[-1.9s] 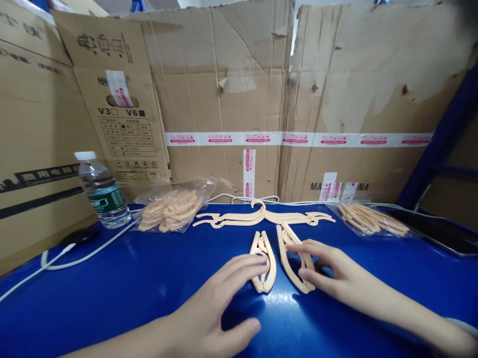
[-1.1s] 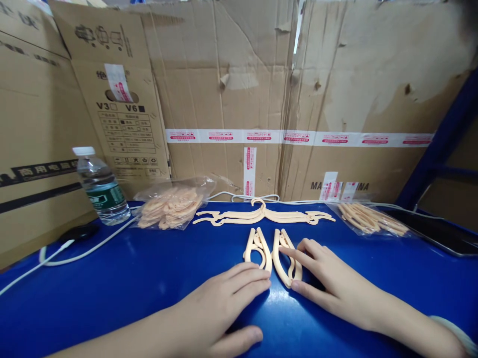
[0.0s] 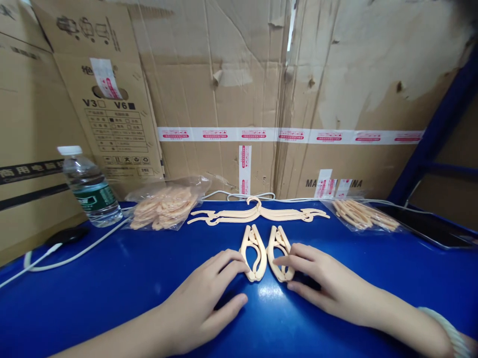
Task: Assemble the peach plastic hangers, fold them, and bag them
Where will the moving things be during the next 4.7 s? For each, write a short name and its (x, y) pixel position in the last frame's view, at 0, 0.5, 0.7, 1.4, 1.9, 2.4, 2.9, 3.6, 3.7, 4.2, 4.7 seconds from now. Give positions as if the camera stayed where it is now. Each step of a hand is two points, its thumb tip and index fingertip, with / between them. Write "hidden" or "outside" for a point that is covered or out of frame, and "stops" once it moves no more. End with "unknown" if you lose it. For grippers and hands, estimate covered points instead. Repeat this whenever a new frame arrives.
peach plastic folding hanger: (258, 215) (258, 215) (258, 215) (258, 215) (259, 214) (266, 212) (276, 198) (265, 216) (264, 218) (264, 220) (265, 228)
left hand: (241, 295)/(261, 275) (240, 282)/(253, 268) (238, 277)/(248, 266) (238, 256)/(243, 251) (235, 250)/(235, 246) (232, 246)/(233, 242) (226, 230)/(210, 212) (235, 238)/(234, 222) (234, 236)/(237, 230) (233, 233)/(234, 230) (233, 235)/(229, 225)
right hand: (291, 280)/(273, 266) (293, 273)/(273, 252) (293, 270)/(274, 249) (302, 232)/(293, 226) (302, 232)/(295, 216) (305, 225)/(306, 229) (314, 222)/(313, 221) (310, 236)/(300, 233) (309, 236)/(299, 235) (322, 228)/(306, 227) (311, 224)/(301, 219)

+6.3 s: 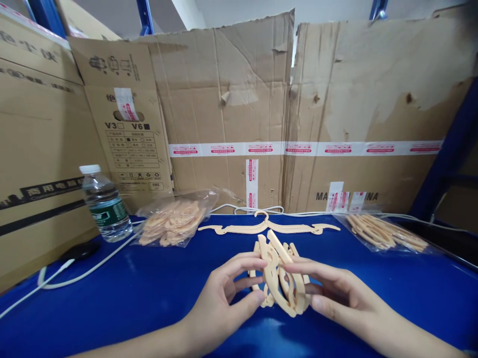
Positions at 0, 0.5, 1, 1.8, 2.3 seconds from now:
peach plastic folding hanger: (297, 276) (297, 276) (297, 276) (297, 276) (284, 275)
peach plastic folding hanger: (284, 274) (283, 273) (323, 257) (324, 279) (312, 272)
left hand: (266, 291)/(270, 269) (266, 301)/(272, 264) (261, 304)/(269, 267) (263, 318)/(284, 289) outside/(295, 302)
right hand: (311, 298)/(286, 266) (311, 293)/(286, 267) (327, 255)/(313, 250) (321, 283)/(317, 268) (311, 310)/(293, 258)

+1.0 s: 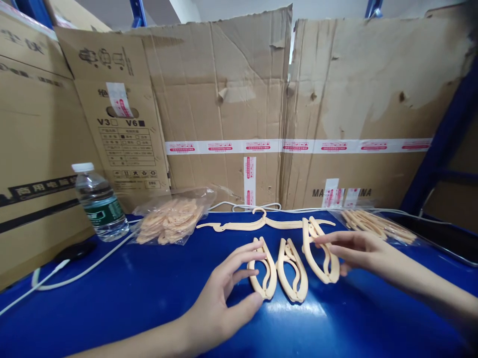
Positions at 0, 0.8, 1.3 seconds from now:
peach plastic folding hanger: (320, 251) (321, 272) (309, 265)
left hand: (261, 297)/(268, 262) (263, 310)/(283, 282) outside/(293, 294)
right hand: (323, 249)/(310, 245) (318, 275)/(314, 262) (309, 302)/(291, 253)

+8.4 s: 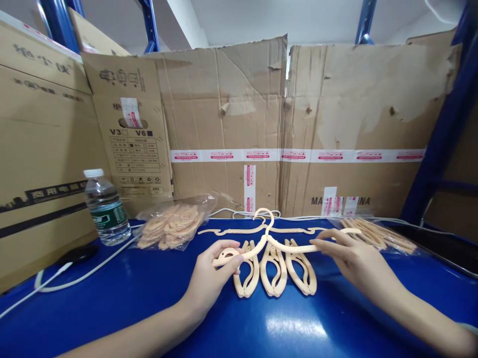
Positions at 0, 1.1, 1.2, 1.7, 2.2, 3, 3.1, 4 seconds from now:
peach plastic folding hanger: (246, 271) (246, 271) (246, 271) (246, 271) (246, 271) (246, 271) (246, 271) (243, 262)
peach plastic folding hanger: (267, 238) (273, 269) (276, 281) (271, 282) (276, 284) (298, 259) (311, 251) (319, 263)
left hand: (244, 255)/(240, 247) (245, 256)/(235, 236) (251, 263)/(240, 239) (258, 274)/(250, 255) (261, 289)/(267, 271) (251, 295)/(264, 261) (251, 292)/(263, 261) (278, 340)/(284, 282)
right hand: (328, 247)/(311, 247) (320, 242)/(308, 238) (315, 245)/(305, 235) (304, 300)/(283, 281) (310, 316)/(284, 279) (317, 275)/(297, 258) (318, 254)/(308, 251) (322, 297)/(302, 253)

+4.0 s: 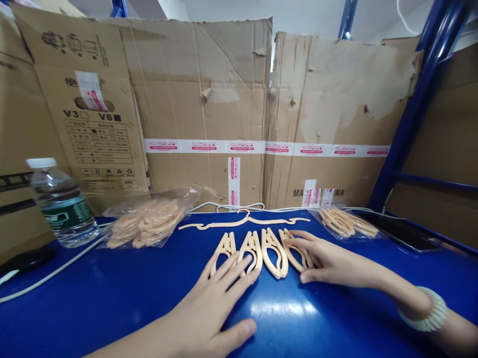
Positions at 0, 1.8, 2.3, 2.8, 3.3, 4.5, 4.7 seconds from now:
left hand: (257, 327)/(264, 272) (238, 316)/(258, 296) (240, 312)/(257, 299) (237, 308)/(256, 301) (235, 307)/(259, 289) (228, 253)/(228, 238) (225, 250)/(226, 242)

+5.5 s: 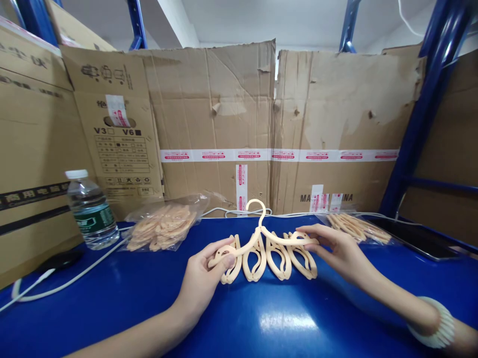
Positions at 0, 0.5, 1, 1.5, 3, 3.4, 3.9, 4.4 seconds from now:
peach plastic folding hanger: (232, 260) (232, 260) (232, 260) (232, 260) (232, 260) (232, 260) (230, 260) (229, 241)
peach plastic folding hanger: (254, 259) (254, 259) (254, 259) (254, 259) (254, 259) (254, 259) (256, 258) (250, 240)
peach plastic folding hanger: (279, 258) (279, 258) (279, 258) (279, 258) (279, 258) (279, 258) (279, 258) (267, 238)
peach plastic folding hanger: (302, 258) (302, 258) (302, 258) (302, 258) (302, 258) (302, 258) (306, 257) (286, 237)
peach plastic folding hanger: (261, 230) (270, 273) (263, 275) (265, 274) (319, 245) (324, 254) (328, 254) (307, 235)
left hand: (236, 254)/(234, 239) (241, 259)/(237, 249) (246, 265)/(239, 246) (249, 273)/(252, 265) (249, 290)/(261, 262) (250, 292)/(263, 265) (269, 329)/(271, 268) (272, 292)/(265, 246)
right hand: (304, 243)/(296, 232) (301, 250)/(296, 242) (291, 291)/(276, 279) (291, 297)/(270, 273) (321, 247)/(312, 245) (333, 267)/(317, 253) (311, 298)/(291, 254) (277, 279)/(266, 244)

